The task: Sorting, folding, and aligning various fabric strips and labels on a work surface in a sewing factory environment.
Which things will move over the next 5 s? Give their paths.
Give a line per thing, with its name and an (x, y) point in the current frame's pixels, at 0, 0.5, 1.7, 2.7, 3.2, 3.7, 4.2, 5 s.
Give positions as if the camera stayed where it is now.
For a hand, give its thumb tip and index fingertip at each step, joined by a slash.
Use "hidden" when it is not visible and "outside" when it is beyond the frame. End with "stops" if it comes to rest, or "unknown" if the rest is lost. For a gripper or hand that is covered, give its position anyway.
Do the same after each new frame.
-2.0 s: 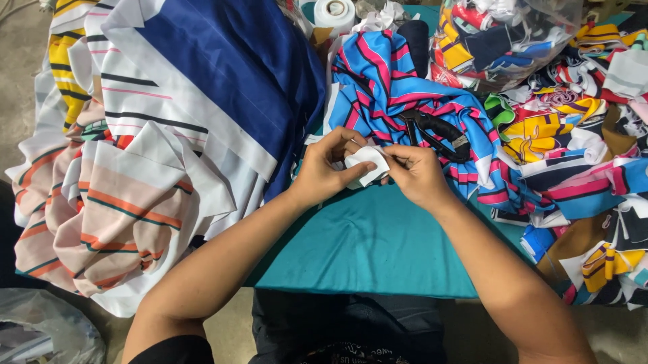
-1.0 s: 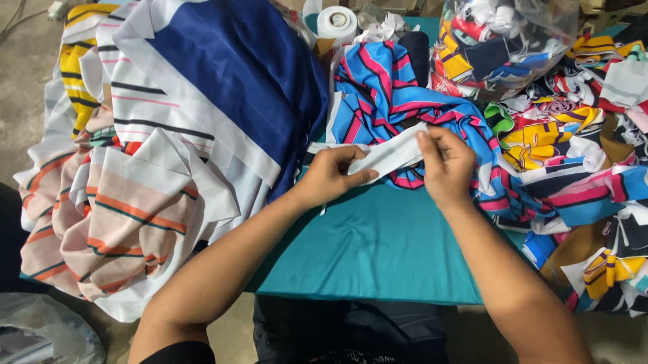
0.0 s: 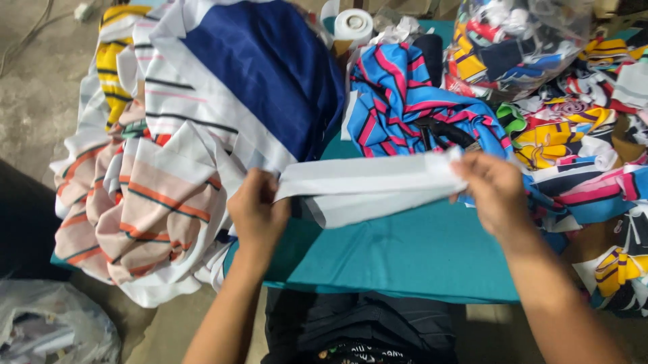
black and white fabric strip: (367, 183) (377, 206) (380, 200) (371, 244) (387, 204) (413, 187) (394, 161) (371, 177)
left hand: (282, 184)/(274, 191) (292, 217)/(313, 183) (293, 193)/(302, 179) (368, 244)/(375, 251) (349, 174)/(348, 162) (402, 183)/(402, 183) (387, 138)/(406, 138) (302, 134)/(323, 113)
right hand: (456, 162)/(456, 166) (466, 201)/(463, 202) (465, 200)/(459, 209) (409, 247)/(415, 197) (419, 231)/(407, 225) (444, 191)/(428, 180) (393, 189)/(388, 174) (403, 202)/(404, 196)

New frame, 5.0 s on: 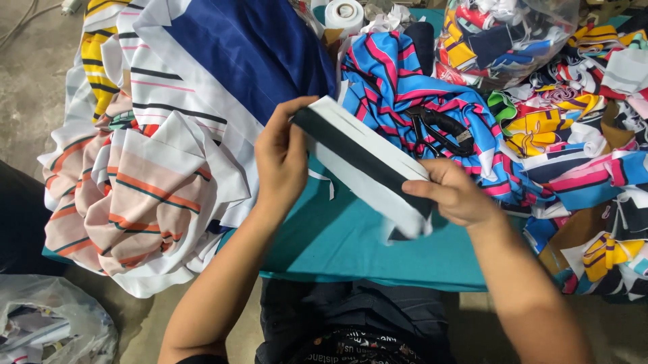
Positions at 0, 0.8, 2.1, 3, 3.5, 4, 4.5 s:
black and white fabric strip: (362, 164) (371, 193) (376, 194) (382, 172) (383, 177) stops
left hand: (292, 121)/(313, 99) (355, 199)/(366, 157) (382, 188)/(385, 176) (381, 161)/(390, 157) (387, 175)/(386, 176) (387, 170)/(374, 173) (389, 170)/(372, 172)
right hand: (394, 189)/(395, 183) (377, 190)/(371, 177) (387, 189)/(382, 173) (413, 148)/(416, 144) (395, 161)/(394, 162) (390, 167)/(385, 174) (392, 164)/(389, 173)

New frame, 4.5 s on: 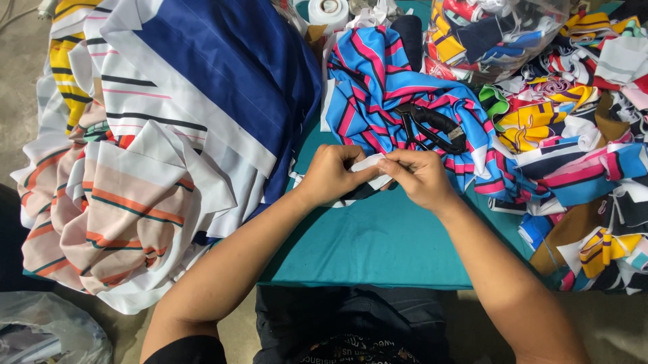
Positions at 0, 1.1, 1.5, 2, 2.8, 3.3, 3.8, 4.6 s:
black and white fabric strip: (369, 174) (389, 148) (383, 156) (387, 152) (377, 142) (371, 125) (390, 130) (377, 139)
left hand: (380, 167)/(363, 170) (352, 162)/(354, 163) (331, 167)/(333, 168) (323, 178)/(325, 180) (313, 159)/(316, 140) (304, 130)/(298, 128) (327, 130)/(324, 127) (326, 143)/(325, 138)
right hand: (383, 161)/(380, 171) (456, 115)/(444, 124) (463, 114)/(453, 120) (471, 113)/(460, 118) (467, 113)/(457, 115) (461, 112)/(459, 112) (478, 110)/(476, 110) (438, 108)/(441, 103)

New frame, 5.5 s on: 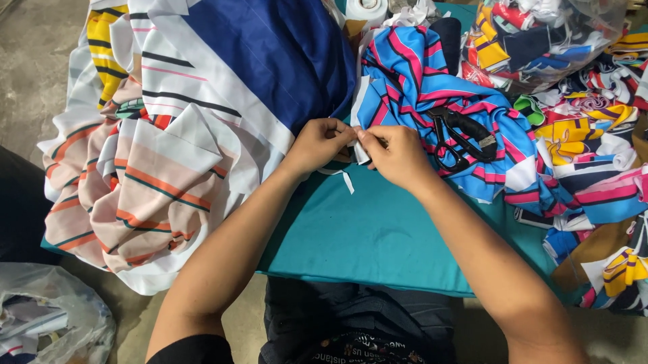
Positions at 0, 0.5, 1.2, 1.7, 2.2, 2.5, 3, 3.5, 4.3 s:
black and white fabric strip: (358, 148) (380, 147) (381, 192) (376, 195) (393, 157) (397, 157) (397, 159) stops
left hand: (359, 132)/(356, 137) (361, 153)/(358, 146) (391, 190)/(393, 187) (386, 193)/(393, 189) (374, 147)/(376, 141) (371, 153)/(377, 144) (372, 153)/(382, 144) (369, 155)/(376, 148) (374, 168)/(377, 162)
right hand: (364, 136)/(357, 145) (412, 162)/(399, 132) (396, 192)/(372, 154) (376, 202)/(368, 177) (404, 171)/(408, 169) (409, 165)/(414, 158) (411, 169)/(416, 164) (412, 170)/(417, 163) (427, 160)/(428, 155)

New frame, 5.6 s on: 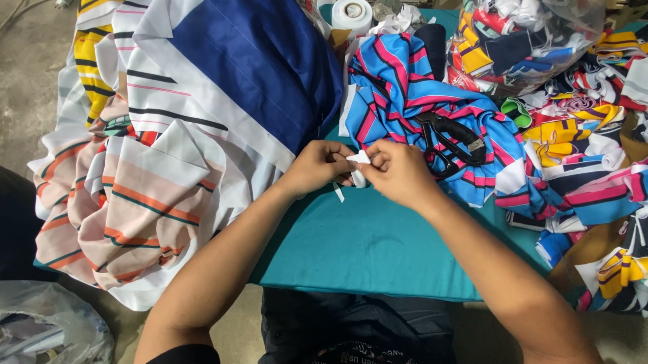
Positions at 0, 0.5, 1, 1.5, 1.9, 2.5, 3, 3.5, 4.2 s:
black and white fabric strip: (358, 168) (357, 169) (373, 168) (377, 173) (375, 173) (375, 176) (377, 176) (375, 171) (380, 191)
left hand: (357, 167)/(360, 164) (356, 160)/(360, 164) (365, 176)/(371, 170) (362, 171)/(371, 164) (363, 176)/(372, 166) (362, 177)/(370, 171) (364, 176)/(368, 170) (365, 181)/(364, 174) (376, 191)/(379, 179)
right hand: (366, 165)/(369, 157) (363, 168)/(360, 164) (380, 178)/(365, 146) (383, 176)/(377, 171) (384, 175)/(380, 172) (384, 177)/(379, 173) (386, 174)/(381, 169) (390, 173)/(386, 167) (382, 179)/(380, 180)

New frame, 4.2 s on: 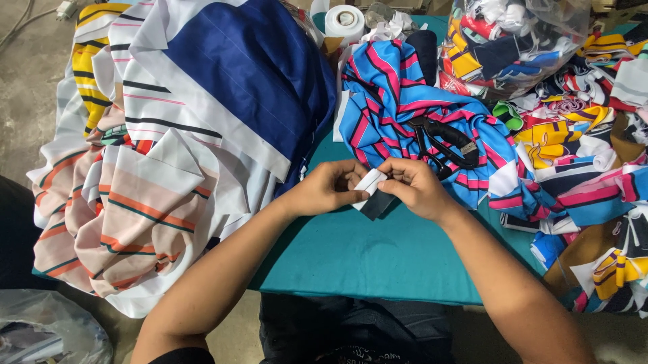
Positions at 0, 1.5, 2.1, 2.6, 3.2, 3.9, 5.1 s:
black and white fabric strip: (374, 194) (364, 179) (363, 177) (366, 173) (368, 175) (395, 141) (413, 138)
left hand: (369, 194)/(372, 182) (357, 171)/(360, 168) (362, 183)/(366, 167) (364, 181)/(367, 174) (362, 182)/(367, 176) (390, 143)/(393, 141) (391, 134)/(403, 133)
right hand: (375, 182)/(374, 183) (373, 176)/(367, 169) (373, 177)/(367, 167) (370, 181)/(369, 170) (375, 180)/(372, 171) (407, 147)/(401, 139) (427, 145)/(427, 137)

